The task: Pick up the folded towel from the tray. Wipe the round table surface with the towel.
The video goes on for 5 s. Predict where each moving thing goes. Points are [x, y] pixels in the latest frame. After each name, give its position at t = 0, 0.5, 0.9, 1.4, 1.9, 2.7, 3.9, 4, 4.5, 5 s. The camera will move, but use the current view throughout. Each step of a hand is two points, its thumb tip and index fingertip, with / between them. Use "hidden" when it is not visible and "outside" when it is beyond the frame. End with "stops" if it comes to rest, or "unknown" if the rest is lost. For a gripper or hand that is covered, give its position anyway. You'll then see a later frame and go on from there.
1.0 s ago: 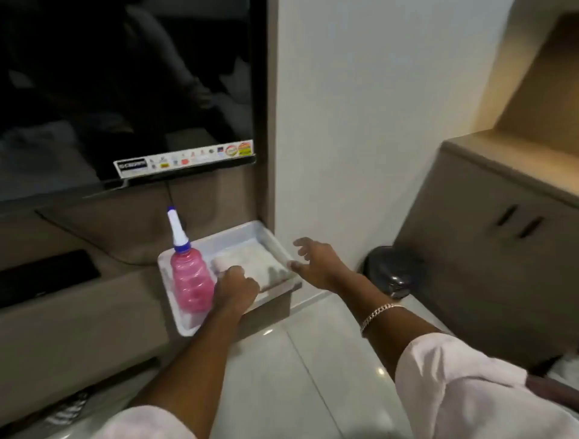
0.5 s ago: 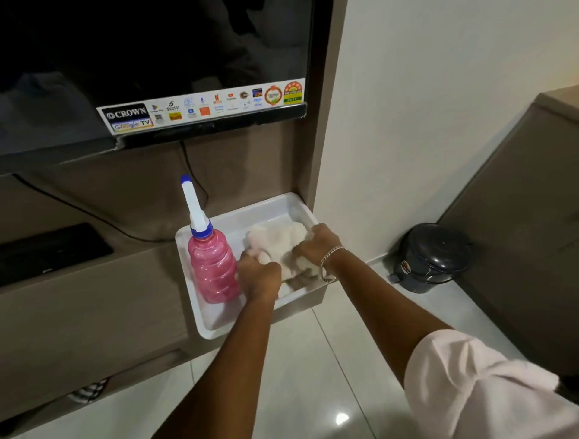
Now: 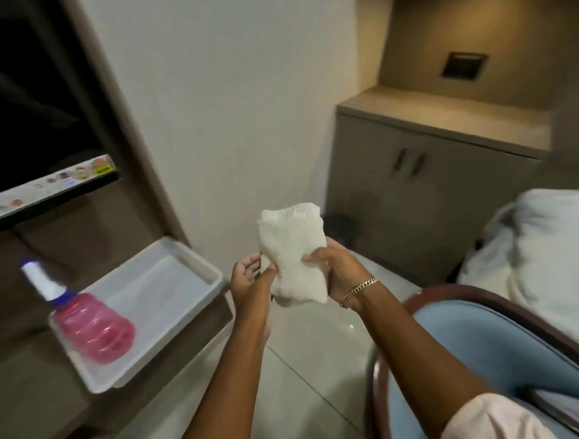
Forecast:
white towel: [292, 253] outside outside outside outside outside outside outside outside outside
left hand: [274, 267]/[262, 256] outside outside outside outside outside outside outside outside outside
right hand: [301, 262]/[297, 244] outside outside outside outside outside outside outside outside outside

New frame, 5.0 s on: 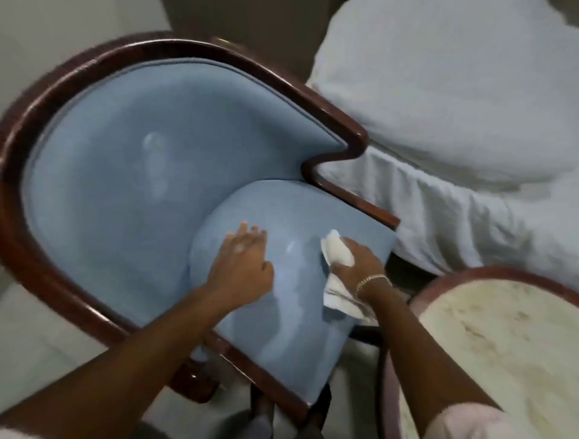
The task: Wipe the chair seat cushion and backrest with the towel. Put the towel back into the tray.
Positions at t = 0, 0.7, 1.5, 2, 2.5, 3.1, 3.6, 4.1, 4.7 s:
white towel: [344, 277] [253, 267] [295, 259] [150, 249] [145, 160] [190, 149] [65, 116] outside outside
left hand: [269, 260]/[261, 232] [191, 292]/[153, 275] [103, 276]/[36, 237] [65, 150]/[30, 95] [48, 136]/[35, 97] [61, 141]/[38, 97] outside/[10, 109] outside outside
right hand: [332, 257]/[337, 240] [234, 285]/[229, 257] [277, 278]/[269, 253] [124, 243]/[145, 223] [114, 139]/[120, 124] [161, 131]/[198, 126] [71, 74]/[69, 81] outside outside

